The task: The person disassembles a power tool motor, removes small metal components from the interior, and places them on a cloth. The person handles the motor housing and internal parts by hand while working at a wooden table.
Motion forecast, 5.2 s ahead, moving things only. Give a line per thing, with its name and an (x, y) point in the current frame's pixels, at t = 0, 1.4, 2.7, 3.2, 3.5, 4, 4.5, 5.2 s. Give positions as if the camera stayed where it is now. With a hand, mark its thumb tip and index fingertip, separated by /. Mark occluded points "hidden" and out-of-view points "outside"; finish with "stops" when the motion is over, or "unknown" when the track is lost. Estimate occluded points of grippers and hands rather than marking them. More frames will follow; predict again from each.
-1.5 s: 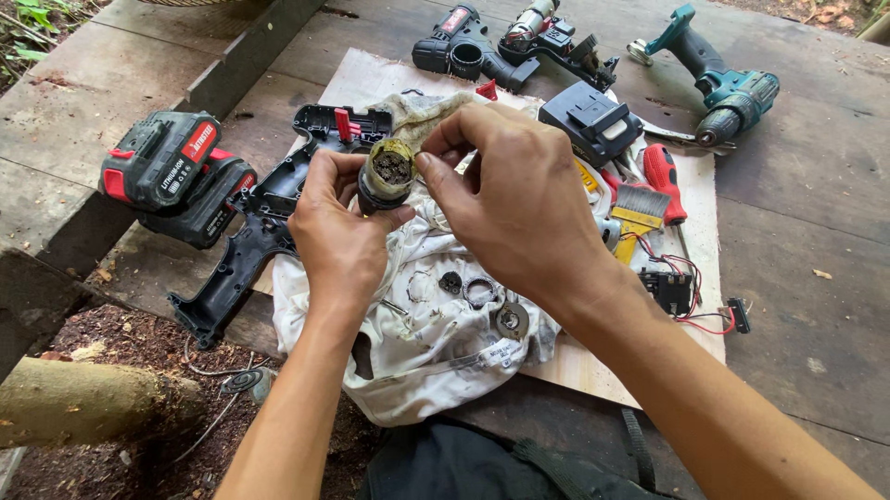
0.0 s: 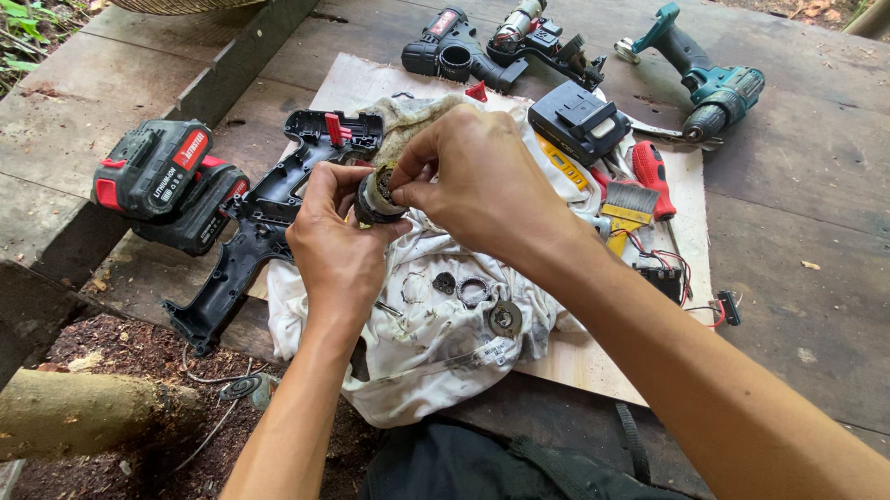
small dark gear disc: (444, 282) (444, 282) (446, 284) (442, 243) (445, 196) (433, 168) (389, 185) (388, 181)
right hand: (406, 192)/(397, 176) (462, 159)/(452, 149) (456, 290)/(463, 273) (454, 243)/(452, 245) (457, 193)/(454, 203) (444, 168)/(437, 167) (402, 173)/(396, 158) (393, 165)/(406, 151)

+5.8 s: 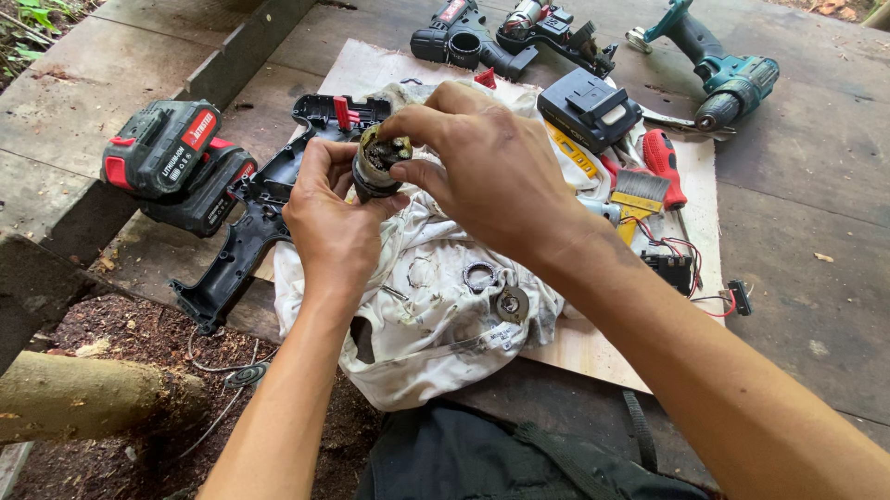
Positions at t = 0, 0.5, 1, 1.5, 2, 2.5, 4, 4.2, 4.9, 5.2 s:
small dark gear disc: (389, 151) (399, 159) (442, 151) (453, 227) (453, 228) (453, 228) (453, 228) (453, 228) (459, 226) (459, 223)
thin metal ring: (480, 276) (480, 276) (480, 276) (480, 276) (477, 275) (465, 237) (441, 254) (440, 258) stops
right hand: (394, 173)/(390, 133) (401, 175)/(393, 142) (437, 170)/(444, 148) (454, 238)/(452, 221) (482, 271)/(494, 250) (476, 229)/(492, 228) (449, 244)/(466, 248) (448, 246)/(468, 250) (448, 245)/(470, 217) (446, 239)/(474, 221)

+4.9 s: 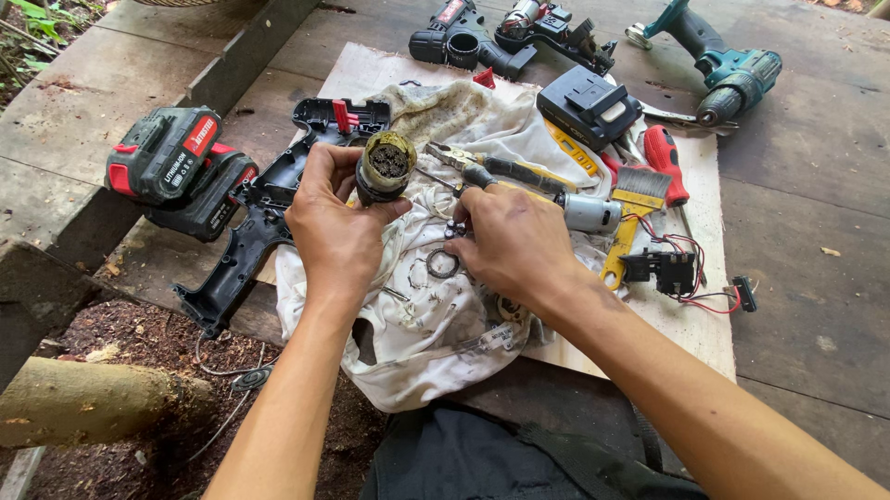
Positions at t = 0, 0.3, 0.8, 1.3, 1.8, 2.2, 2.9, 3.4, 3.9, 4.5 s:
small dark gear disc: (456, 229) (457, 226) (454, 233) (455, 232) (452, 238) (457, 234) (454, 185) (387, 157) stops
right hand: (445, 248)/(467, 220) (444, 242)/(472, 224) (448, 247)/(477, 227) (445, 247)/(462, 218) (461, 250)/(453, 227) (454, 252)/(455, 224) (450, 198)/(452, 179) (393, 169)/(389, 132) (394, 168)/(400, 136) (399, 161)/(404, 139)

